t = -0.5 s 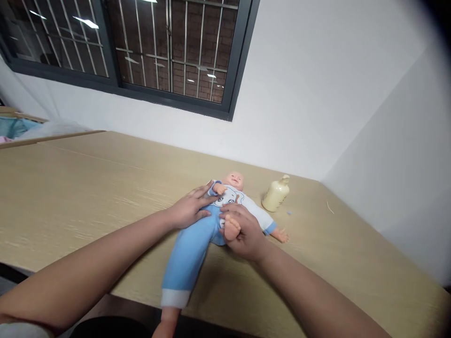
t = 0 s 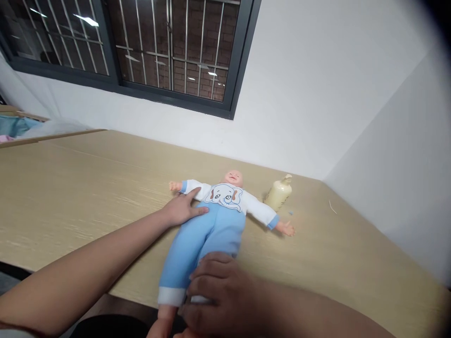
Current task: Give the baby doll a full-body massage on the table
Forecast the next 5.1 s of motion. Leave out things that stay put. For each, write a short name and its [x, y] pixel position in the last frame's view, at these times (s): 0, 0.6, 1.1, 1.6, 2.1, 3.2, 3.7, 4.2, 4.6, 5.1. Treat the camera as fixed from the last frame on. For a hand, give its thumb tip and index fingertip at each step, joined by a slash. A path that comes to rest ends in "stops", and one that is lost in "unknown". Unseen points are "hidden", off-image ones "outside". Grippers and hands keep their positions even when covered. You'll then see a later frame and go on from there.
left hand: [208, 209]/[199, 187] [212, 213]/[220, 198] [211, 211]/[205, 187] [211, 211]/[207, 191] [215, 213]/[222, 198] [215, 211]/[226, 201] [211, 208]/[198, 180] [210, 208]/[197, 185] [214, 212]/[224, 196] [210, 205]/[200, 182]
right hand: [187, 331]/[192, 314] [219, 245]/[218, 242] [199, 296]/[201, 281] [197, 307]/[198, 295] [222, 235]/[219, 233] [216, 235]/[218, 235] [194, 329]/[202, 307] outside/[204, 318] [225, 239]/[228, 242] [212, 293]/[221, 282]

